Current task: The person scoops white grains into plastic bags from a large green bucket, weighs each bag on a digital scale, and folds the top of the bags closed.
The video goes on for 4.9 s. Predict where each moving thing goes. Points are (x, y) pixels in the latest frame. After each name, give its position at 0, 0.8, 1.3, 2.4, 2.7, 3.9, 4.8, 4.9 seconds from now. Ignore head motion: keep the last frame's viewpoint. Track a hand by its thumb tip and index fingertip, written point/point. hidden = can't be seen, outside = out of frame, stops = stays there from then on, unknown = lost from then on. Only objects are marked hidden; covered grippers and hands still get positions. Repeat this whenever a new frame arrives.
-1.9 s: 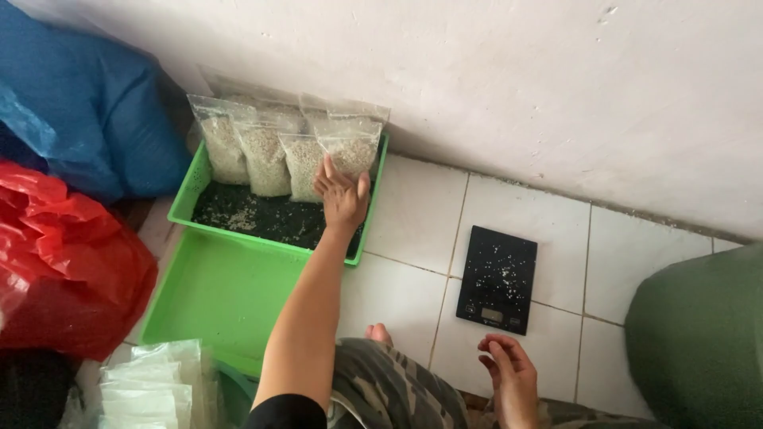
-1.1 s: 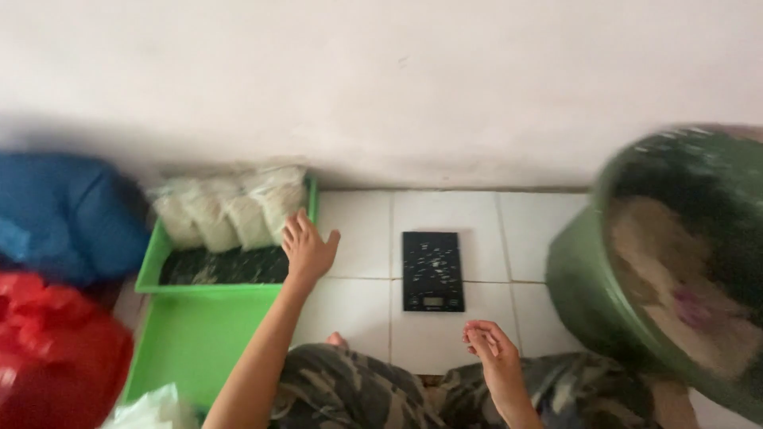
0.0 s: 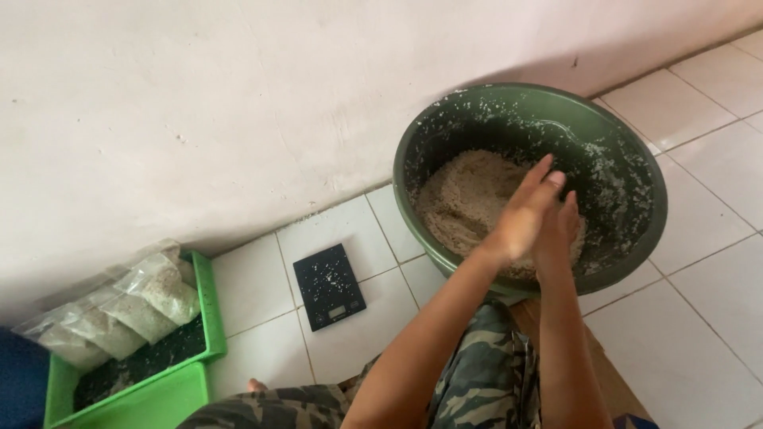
clear plastic bag: hidden hidden outside outside (424, 250) (512, 192) (511, 195) (481, 176)
left hand: (562, 174)/(548, 156) (294, 309)/(303, 281) outside outside/(3, 427) (344, 226)/(383, 199) (465, 183)/(509, 199) (484, 155)/(478, 175) (507, 165)/(456, 148)
right hand: (533, 196)/(569, 195) (410, 261)/(408, 255) (192, 402)/(187, 390) (303, 383)/(300, 341) (431, 289)/(497, 241) (504, 184)/(545, 166) (577, 185)/(584, 178) (565, 183)/(575, 172)

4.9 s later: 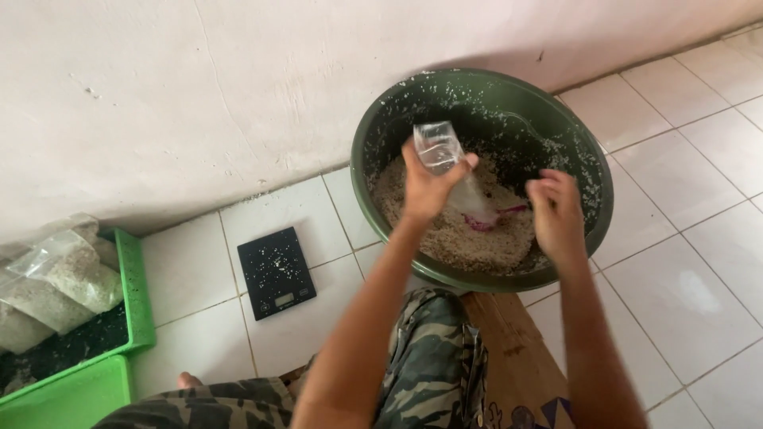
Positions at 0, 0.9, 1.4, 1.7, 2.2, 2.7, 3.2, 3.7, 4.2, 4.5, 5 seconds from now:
clear plastic bag: (451, 170) (419, 161) (416, 158) (414, 156) (417, 155) (420, 150) (421, 155) (429, 163) (428, 162) (450, 170) (438, 169)
purple plastic scoop: (489, 218) (493, 227) (491, 222) (499, 196) (530, 150) (505, 189) (508, 200) (512, 210) (512, 203) (495, 194) (504, 162)
left hand: (479, 162)/(427, 139) (446, 178)/(402, 139) (439, 171)/(399, 135) (437, 169)/(398, 135) (438, 168)/(400, 136) (446, 163)/(404, 131) (450, 171)/(407, 134) (453, 185)/(413, 142) (451, 184)/(416, 144) (457, 195)/(447, 148) (451, 200)/(449, 156)
right hand: (531, 184)/(541, 173) (507, 234)/(515, 215) (510, 224)/(517, 215) (525, 198)/(524, 191) (553, 155)/(556, 156) (525, 187)/(526, 196) (515, 200)/(521, 206) (509, 213)/(520, 215) (511, 203)/(516, 203) (509, 188)/(509, 193) (517, 167)/(522, 173)

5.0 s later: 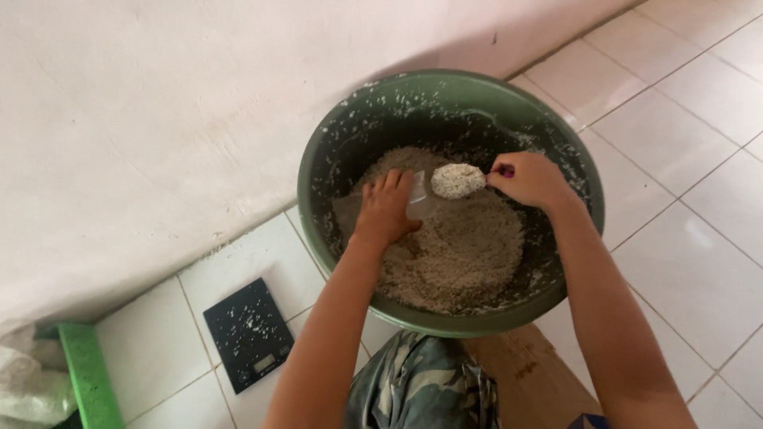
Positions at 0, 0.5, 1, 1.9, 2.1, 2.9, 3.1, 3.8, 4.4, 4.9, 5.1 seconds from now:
clear plastic bag: (399, 194) (429, 188) (404, 174) (403, 175) (403, 174) (410, 179) (406, 180) (412, 178) (406, 175) (400, 173) (396, 171)
purple plastic scoop: (467, 180) (436, 180) (483, 160) (463, 215) (442, 226) (442, 147) (422, 164) (409, 131) (481, 172) (461, 199) (451, 208)
left hand: (420, 225)/(409, 177) (431, 225)/(417, 163) (422, 200)/(385, 155) (423, 202)/(389, 157) (423, 201)/(389, 155) (426, 202)/(399, 150) (426, 201)/(394, 149) (425, 213)/(388, 143) (416, 199)/(379, 143) (413, 194)/(384, 141) (408, 192)/(374, 138)
right hand: (484, 179)/(492, 183) (451, 171)/(465, 181) (520, 151)/(525, 173) (456, 218)/(468, 218) (443, 217)/(453, 217) (474, 133)/(477, 135) (442, 147)/(451, 147) (431, 129)/(449, 128) (517, 165)/(528, 183) (484, 195)/(490, 199) (466, 207)/(477, 209)

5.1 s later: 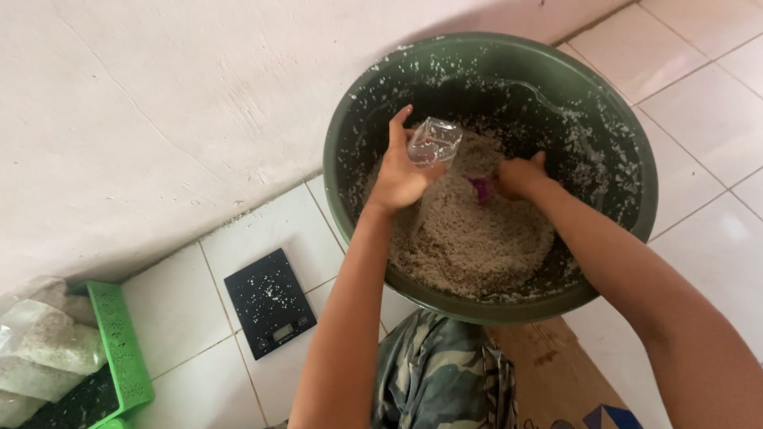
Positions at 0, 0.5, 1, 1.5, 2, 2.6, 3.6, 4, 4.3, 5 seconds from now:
clear plastic bag: (433, 145) (444, 150) (453, 151) (454, 157) (444, 158) (432, 145) (434, 164) (444, 151) (447, 158) (491, 115)
purple plastic scoop: (482, 187) (496, 190) (519, 151) (489, 131) (445, 146) (504, 170) (504, 213) stops
left hand: (445, 168)/(411, 108) (461, 179)/(434, 117) (459, 176)/(451, 127) (463, 185)/(447, 125) (464, 195)/(440, 123) (456, 166)/(434, 122) (436, 139)/(408, 135) (402, 127)/(407, 126) (425, 131)/(429, 124) (450, 195)/(451, 178)
right hand: (497, 187)/(508, 189) (486, 195)/(491, 196) (549, 146)/(541, 151) (517, 108)/(510, 113) (472, 159)/(478, 167) (533, 164)/(534, 176) (435, 167)/(445, 147) (470, 132)/(468, 129) (467, 144)/(464, 140) (540, 85)/(534, 86)

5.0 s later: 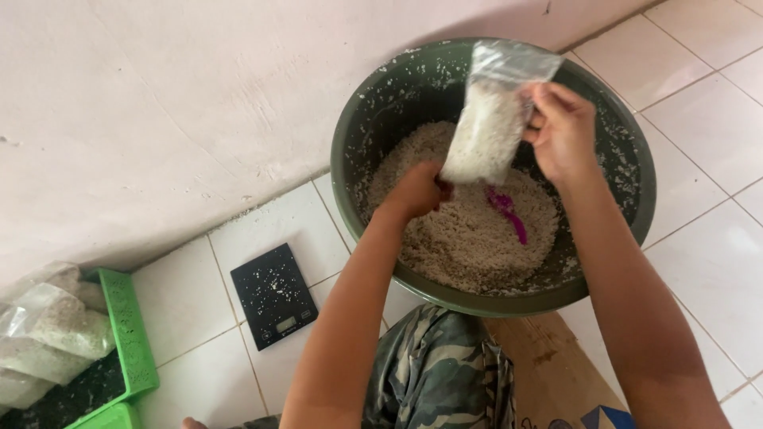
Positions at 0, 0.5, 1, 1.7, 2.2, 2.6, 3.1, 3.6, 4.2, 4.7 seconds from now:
clear plastic bag: (492, 117) (463, 147) (239, 274) (245, 295) (246, 295) (253, 291) (233, 312) (241, 308) (383, 181) (389, 173)
purple plastic scoop: (505, 211) (505, 211) (505, 211) (505, 211) (505, 211) (505, 211) (505, 211) (505, 211) (505, 211) (496, 194)
left hand: (453, 195)/(454, 179) (424, 139)/(424, 130) (190, 282)/(190, 277) (226, 304)/(225, 303) (228, 318)/(208, 297) (236, 324)/(216, 298) (289, 311)/(208, 307) (311, 301)/(229, 287) (412, 205)/(372, 181) (416, 201)/(371, 179)
right hand: (540, 87)/(535, 88) (503, 114)/(499, 112) (269, 243)/(270, 233) (261, 289)/(259, 282) (268, 296)/(259, 267) (286, 291)/(277, 273) (246, 318)/(244, 318) (274, 319)/(263, 323) (491, 199)/(502, 179) (488, 206)/(511, 199)

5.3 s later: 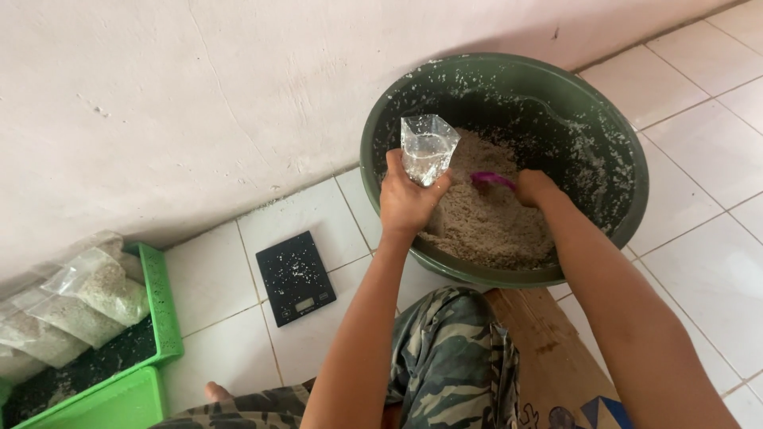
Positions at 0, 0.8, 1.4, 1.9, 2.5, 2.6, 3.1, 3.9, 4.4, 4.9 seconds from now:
clear plastic bag: (427, 154) (432, 155) (447, 159) (448, 163) (441, 157) (436, 156) (442, 158) (446, 159) (443, 158) (459, 178)
purple plastic scoop: (491, 180) (474, 180) (507, 118) (477, 138) (478, 181) (464, 194) (496, 146) (504, 112) (493, 213) (493, 213)
left hand: (452, 175)/(409, 159) (456, 179)/(412, 160) (461, 185)/(426, 163) (468, 188)/(425, 162) (465, 185)/(417, 160) (461, 182)/(412, 159) (461, 183)/(420, 163) (466, 184)/(423, 162) (467, 185)/(419, 163) (426, 167)/(436, 161)
right hand: (514, 191)/(524, 200) (496, 173)/(501, 190) (553, 119)/(548, 141) (522, 131)/(545, 149) (499, 180)/(519, 193) (484, 188)/(501, 203) (534, 150)/(533, 166) (548, 113)/(572, 134) (474, 171)/(476, 161) (488, 156)/(489, 153)

